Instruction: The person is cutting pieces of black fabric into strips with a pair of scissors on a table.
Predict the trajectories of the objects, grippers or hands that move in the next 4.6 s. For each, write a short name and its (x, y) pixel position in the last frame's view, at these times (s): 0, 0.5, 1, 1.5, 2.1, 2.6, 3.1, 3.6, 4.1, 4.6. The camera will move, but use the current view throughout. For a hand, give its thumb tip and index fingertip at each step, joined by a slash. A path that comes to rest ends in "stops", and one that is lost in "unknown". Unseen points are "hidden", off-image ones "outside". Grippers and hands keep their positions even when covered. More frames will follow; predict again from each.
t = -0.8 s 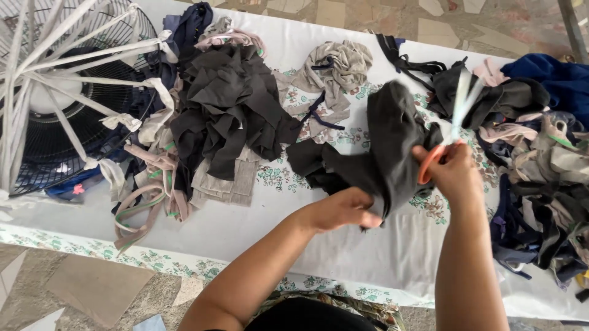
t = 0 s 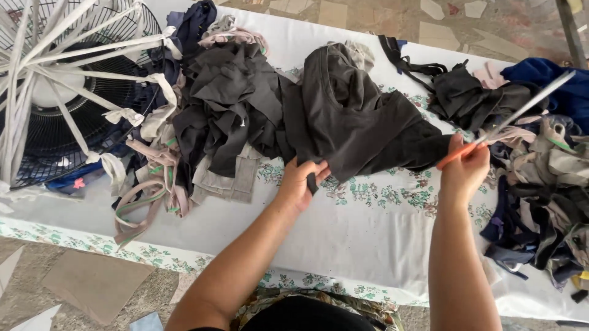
orange-handled scissors: (482, 141) (336, 97) (429, 164) (380, 236) (363, 231) (365, 219) (365, 220) (360, 223) (356, 216) (352, 205)
large black fabric piece: (359, 124) (361, 118) (360, 126) (367, 128) stops
left hand: (319, 164)/(321, 156) (312, 154)/(320, 182) (330, 160)/(335, 159) (338, 174)/(315, 136) (333, 166)/(310, 136) (351, 189)/(332, 141) (324, 161)/(321, 144) (333, 159)/(334, 165) (335, 166)/(333, 175) (334, 173)/(334, 182)
right hand: (454, 134)/(461, 146) (342, 105)/(352, 108) (412, 173)/(417, 181) (386, 244)/(374, 267) (367, 237)/(357, 261) (372, 224)/(355, 248) (363, 226)/(361, 256) (360, 229)/(357, 258) (354, 221)/(355, 252) (354, 211)/(351, 239)

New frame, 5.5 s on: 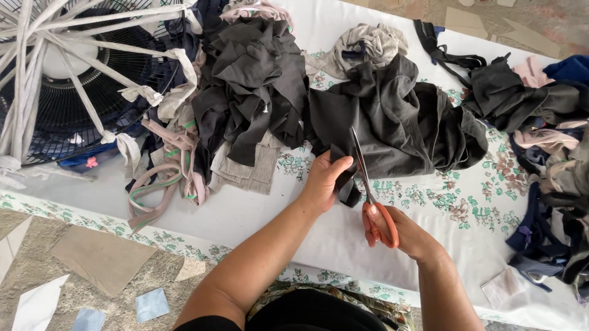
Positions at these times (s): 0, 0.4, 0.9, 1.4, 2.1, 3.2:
left hand: (349, 157)/(352, 156) (345, 156)/(341, 161) (348, 164)/(351, 159) (323, 136)/(328, 127) (333, 143)/(334, 137) (334, 144)/(332, 132)

